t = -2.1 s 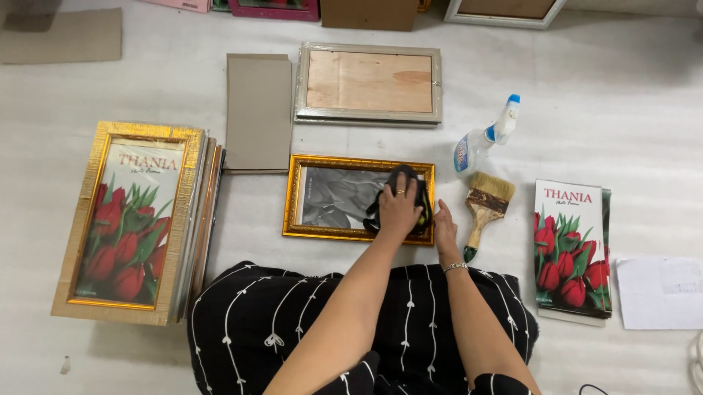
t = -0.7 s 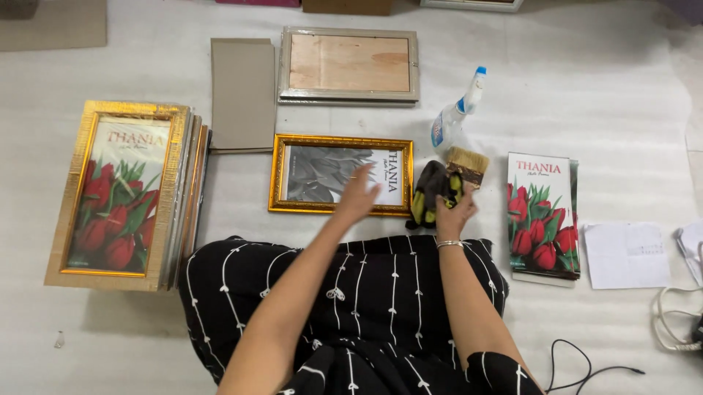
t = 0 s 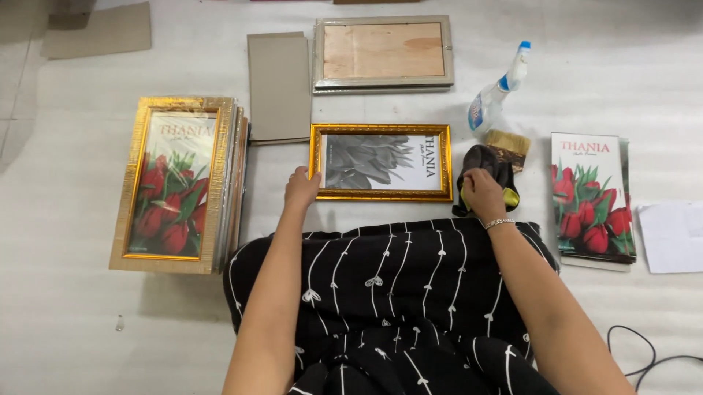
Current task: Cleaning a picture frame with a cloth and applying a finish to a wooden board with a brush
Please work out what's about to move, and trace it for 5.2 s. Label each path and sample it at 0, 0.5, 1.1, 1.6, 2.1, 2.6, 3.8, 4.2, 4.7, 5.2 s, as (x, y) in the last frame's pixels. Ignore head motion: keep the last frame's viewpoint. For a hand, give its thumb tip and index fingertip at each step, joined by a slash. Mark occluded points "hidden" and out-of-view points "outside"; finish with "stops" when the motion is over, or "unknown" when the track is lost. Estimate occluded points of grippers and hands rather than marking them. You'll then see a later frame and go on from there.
gold picture frame with wooden back: (380, 162) (377, 161) (387, 162) (391, 175) (394, 164) (387, 164) (388, 172) stops
wide paintbrush with green-tipped handle: (505, 156) (505, 156) (505, 156) (505, 156) (505, 156) (505, 156) (509, 165) (510, 159) (508, 164) (525, 147)
left hand: (317, 174)/(306, 171) (326, 186)/(307, 176) (315, 171)/(308, 174) (289, 163)/(306, 168) (323, 185)/(309, 169) (319, 186)/(313, 175) (328, 194)/(309, 184) (328, 195)/(309, 185) (327, 195)/(310, 185) (334, 199)/(314, 184)
right hand: (466, 180)/(466, 174) (438, 185)/(448, 180) (465, 176)/(473, 162) (517, 166)/(477, 167) (452, 187)/(462, 177) (451, 184)/(461, 177) (506, 184)/(517, 188) (506, 185)/(511, 183) (500, 190)/(517, 193) (533, 179)/(548, 178)

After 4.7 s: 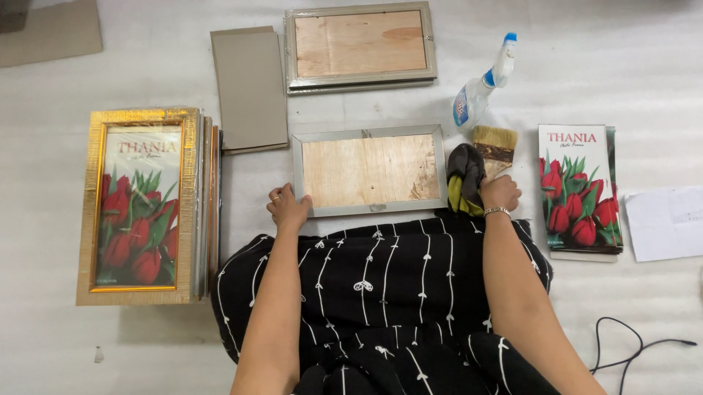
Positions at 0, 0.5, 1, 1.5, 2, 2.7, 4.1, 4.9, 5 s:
wide paintbrush with green-tipped handle: (493, 157) (512, 145) (473, 171) (468, 157) (437, 100) (430, 109) (433, 182) (306, 183) (306, 153)
left hand: (307, 197)/(288, 187) (315, 201)/(292, 185) (314, 197)/(283, 185) (307, 182)/(264, 180) (309, 182)/(264, 180) (301, 180)/(265, 182) (282, 175)/(264, 181) stops
right hand: (485, 180)/(503, 182) (520, 172)/(534, 170) (491, 167)/(515, 153) (472, 157)/(475, 149) (438, 111)/(441, 99) (435, 113)/(440, 98) (439, 185)/(448, 177) (318, 178)/(322, 171) (315, 148)/(325, 143)

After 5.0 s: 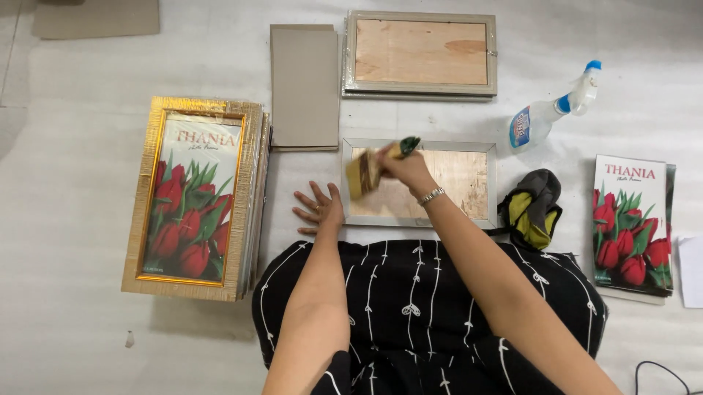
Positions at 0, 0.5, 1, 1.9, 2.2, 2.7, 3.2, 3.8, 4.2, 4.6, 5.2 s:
wide paintbrush with green-tipped handle: (375, 168) (375, 165) (388, 154) (368, 155) (494, 160) (371, 182) (491, 182) (483, 206) (411, 201) (438, 205) (370, 191)
left hand: (329, 183)/(310, 185) (332, 184)/(309, 186) (355, 193)/(309, 183) (332, 185)/(306, 187) (336, 183)/(308, 185) (328, 182)/(307, 184) stops
right hand: (370, 159)/(379, 154) (375, 156)/(372, 150) (396, 161)/(392, 148) (365, 151)/(371, 144) (500, 158)/(506, 152) (369, 177)/(374, 169) (494, 179)/(494, 172) (489, 201)/(494, 195) (410, 200)/(413, 190) (442, 199)/(446, 193) (372, 188)/(376, 180)

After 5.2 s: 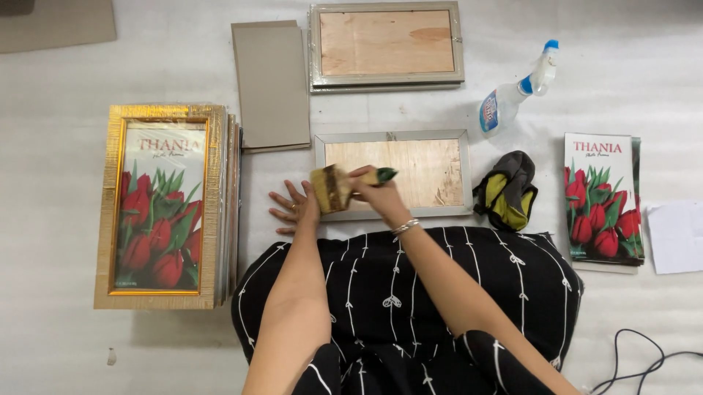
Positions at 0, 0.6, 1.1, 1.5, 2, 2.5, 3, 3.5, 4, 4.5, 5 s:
wide paintbrush with green-tipped handle: (345, 184) (479, 158) (378, 161) (479, 147) (372, 138) (472, 166) (468, 114) (446, 128) (396, 162) (372, 188) (359, 169)
right hand: (347, 182)/(351, 173) (481, 159)/(484, 149) (382, 155)/(385, 148) (479, 144)/(483, 138) (375, 133)/(380, 125) (478, 164)/(485, 157) (463, 109)/(473, 104) (451, 121)/(453, 116) (400, 150)/(399, 143) (367, 177)/(369, 172) (363, 154)/(362, 148)

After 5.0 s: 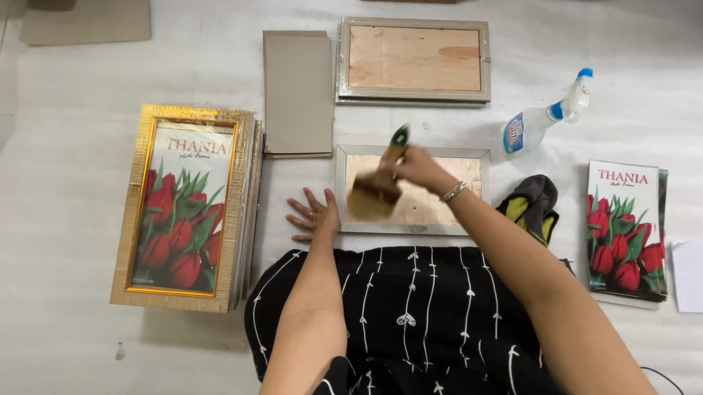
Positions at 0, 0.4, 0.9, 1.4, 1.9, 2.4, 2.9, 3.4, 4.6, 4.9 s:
wide paintbrush with green-tipped handle: (380, 183) (389, 128) (361, 189) (361, 188) (415, 132) (476, 129) (475, 165) (485, 211) (346, 163) (460, 179)
right hand: (385, 168)/(384, 163) (389, 120)/(397, 112) (357, 172)/(363, 170) (355, 174)/(362, 172) (406, 130)/(420, 123) (479, 121)/(483, 116) (480, 150)/(484, 145) (487, 202)/(487, 201) (342, 154)/(351, 150) (472, 174)/(480, 172)

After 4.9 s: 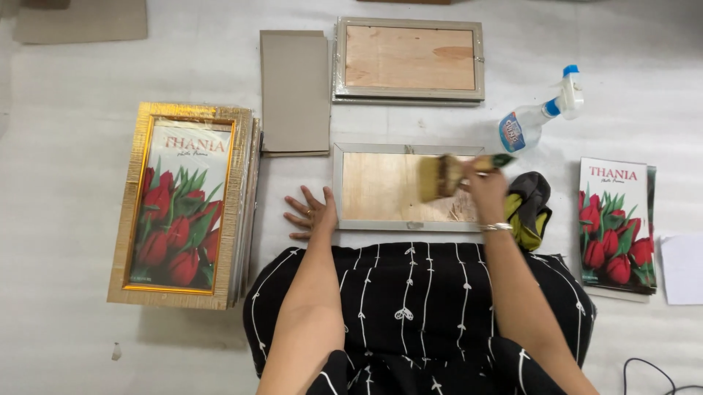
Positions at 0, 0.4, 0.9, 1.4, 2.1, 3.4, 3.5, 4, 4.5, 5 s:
wide paintbrush with green-tipped handle: (457, 173) (470, 179) (351, 180) (502, 199) (355, 212) (435, 207) (438, 195) (398, 206) (396, 152) (392, 124)
left hand: (325, 186)/(301, 190) (324, 186)/(301, 190) (319, 185)/(302, 187) (323, 185)/(302, 189) (317, 181)/(314, 180) (319, 199)/(326, 199) stops
right hand: (469, 168)/(476, 166) (460, 168)/(468, 171) (353, 173)/(359, 171) (506, 195)/(515, 193) (351, 209)/(358, 204) (437, 195)/(438, 186) (442, 182)/(443, 174) (395, 190)/(395, 182) (393, 143)/(400, 138) (390, 127)/(394, 115)

